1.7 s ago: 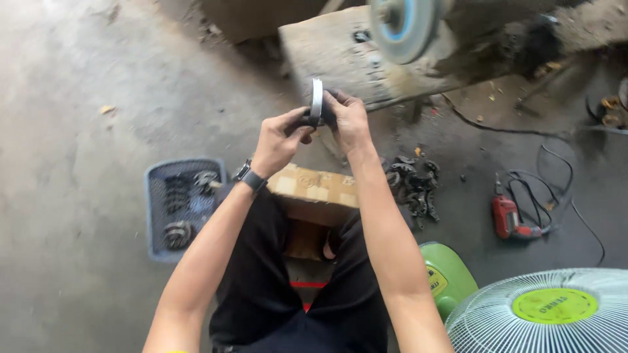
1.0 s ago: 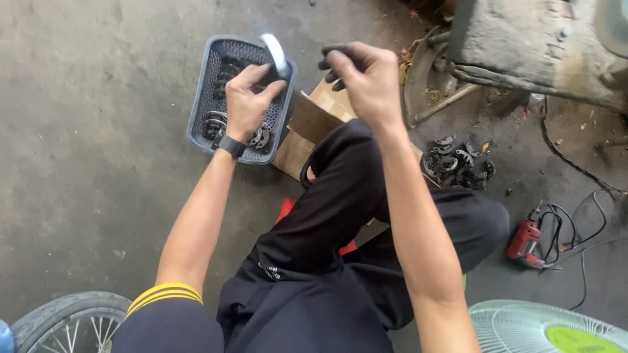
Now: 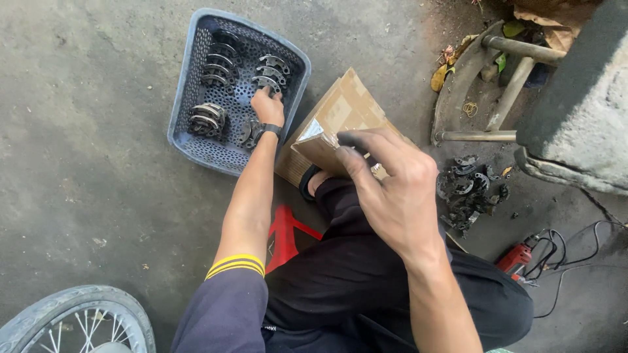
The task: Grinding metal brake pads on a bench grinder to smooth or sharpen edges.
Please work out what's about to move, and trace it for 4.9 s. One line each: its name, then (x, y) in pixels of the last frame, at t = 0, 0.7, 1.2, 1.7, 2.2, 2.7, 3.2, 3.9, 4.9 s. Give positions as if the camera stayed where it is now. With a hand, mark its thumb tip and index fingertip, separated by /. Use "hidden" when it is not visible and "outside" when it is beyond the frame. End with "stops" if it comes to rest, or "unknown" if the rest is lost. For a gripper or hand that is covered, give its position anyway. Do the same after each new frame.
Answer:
curved metal brake shoe with shiny face: (268, 83) hidden hidden hidden hidden hidden (360, 167) stops
curved metal brake shoe with dark lining: hidden hidden hidden (441, 217) (443, 217) (520, 236) outside outside outside
left hand: (279, 95)/(269, 89) (387, 103)/(391, 88) outside (607, 323)/(618, 313) (592, 304)/(608, 293) (587, 290)/(588, 272) outside/(623, 258) outside outside
right hand: (345, 152)/(347, 136) (461, 141)/(460, 131) (611, 284)/(600, 278) (438, 229)/(439, 228) (437, 208)/(434, 212) (502, 242)/(502, 235) (590, 277)/(600, 264) (611, 176)/(609, 163) (607, 164)/(604, 151)

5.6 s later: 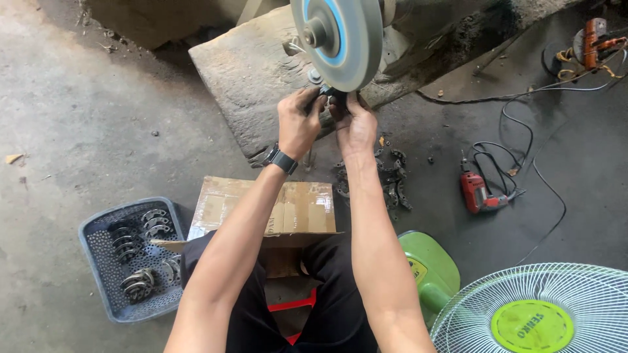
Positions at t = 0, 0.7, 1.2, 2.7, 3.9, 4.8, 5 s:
left hand: (322, 98)/(319, 87) (327, 100)/(324, 89) (320, 104)/(316, 94) (328, 105)/(324, 97) (318, 111)/(316, 103) (321, 106)/(319, 99) (325, 104)/(321, 97)

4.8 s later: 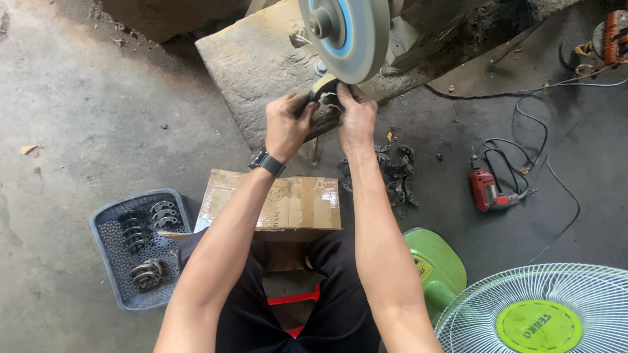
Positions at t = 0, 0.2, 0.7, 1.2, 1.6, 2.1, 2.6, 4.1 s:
curved metal brake shoe with dark lining: (325, 86) (326, 88) (317, 89) (319, 87) (322, 87) (324, 91) (338, 89) (343, 90)
left hand: (314, 103)/(312, 97) (318, 101)/(314, 94) (307, 108)/(303, 100) (309, 106)/(304, 99) (312, 100)/(307, 89) (306, 100)/(301, 89) (327, 91)/(326, 87) (332, 96)/(329, 86)
right hand: (340, 82)/(334, 77) (347, 81)/(341, 75) (332, 86)/(326, 78) (333, 84)/(328, 79) (341, 84)/(339, 76) (339, 89)/(332, 85) (360, 89)/(353, 82) (363, 89)/(354, 84)

